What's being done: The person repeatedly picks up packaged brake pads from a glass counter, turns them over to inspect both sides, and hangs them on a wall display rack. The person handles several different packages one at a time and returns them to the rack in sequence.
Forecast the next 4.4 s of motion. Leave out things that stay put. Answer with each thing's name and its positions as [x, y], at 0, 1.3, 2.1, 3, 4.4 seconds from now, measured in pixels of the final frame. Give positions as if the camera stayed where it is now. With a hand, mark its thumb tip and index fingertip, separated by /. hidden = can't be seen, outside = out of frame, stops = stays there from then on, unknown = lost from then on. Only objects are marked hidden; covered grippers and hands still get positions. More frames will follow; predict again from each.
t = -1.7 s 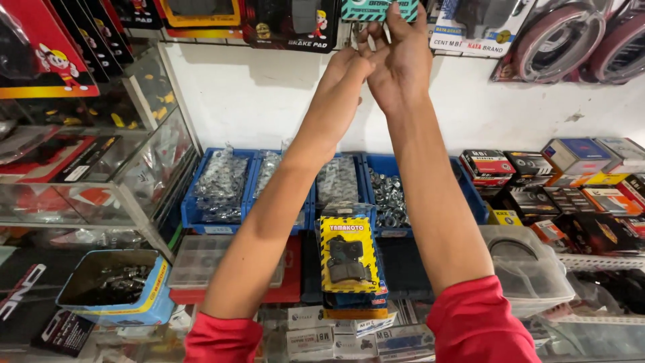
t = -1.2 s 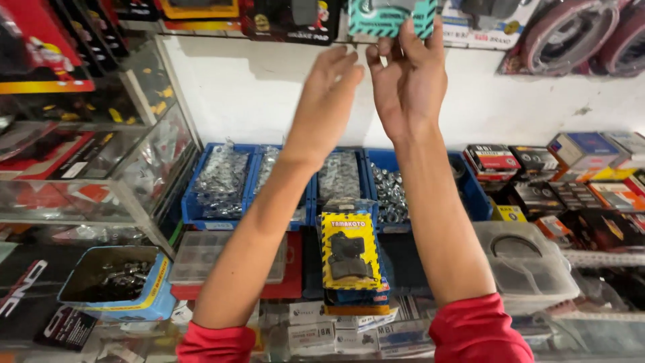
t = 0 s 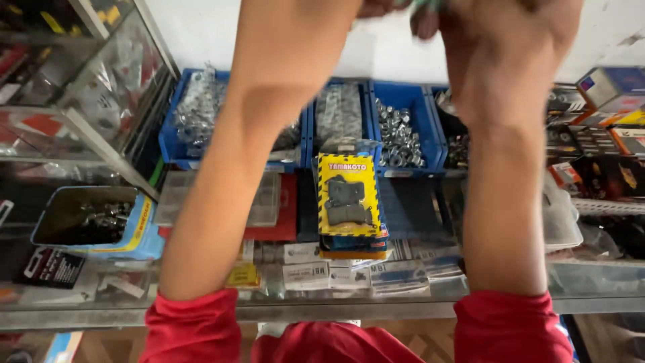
teal brake pad package: [418, 4] [361, 190] [361, 190] [361, 190] hidden
teal brake pad package: hidden hidden outside outside [360, 189]
left hand: outside/[401, 0] outside outside outside [389, 91]/[370, 62]
right hand: [452, 3]/outside outside outside outside outside

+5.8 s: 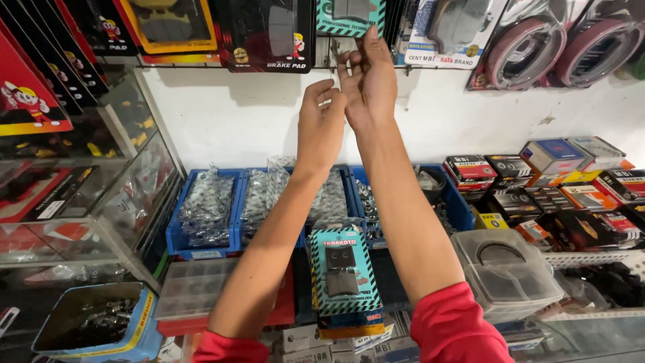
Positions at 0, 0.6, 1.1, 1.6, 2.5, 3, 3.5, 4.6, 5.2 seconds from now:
teal brake pad package: [350, 10] [350, 14] [362, 30] [374, 35] [359, 102] [291, 202] [305, 253] outside outside
loose dark brake pad: hidden hidden hidden hidden hidden hidden [490, 301] [424, 353] outside
left hand: [340, 99]/[336, 83] [345, 112]/[337, 97] [344, 119]/[332, 97] [345, 63]/[339, 36] [342, 106]/[324, 104] [279, 243]/[267, 216] [292, 285]/[282, 262] outside outside
right hand: [379, 30]/[368, 37] [367, 40]/[372, 29] [381, 59]/[382, 48] [395, 70]/[393, 53] [432, 107]/[425, 103] [466, 257]/[480, 255] [472, 337]/outside [426, 354]/[431, 347] outside

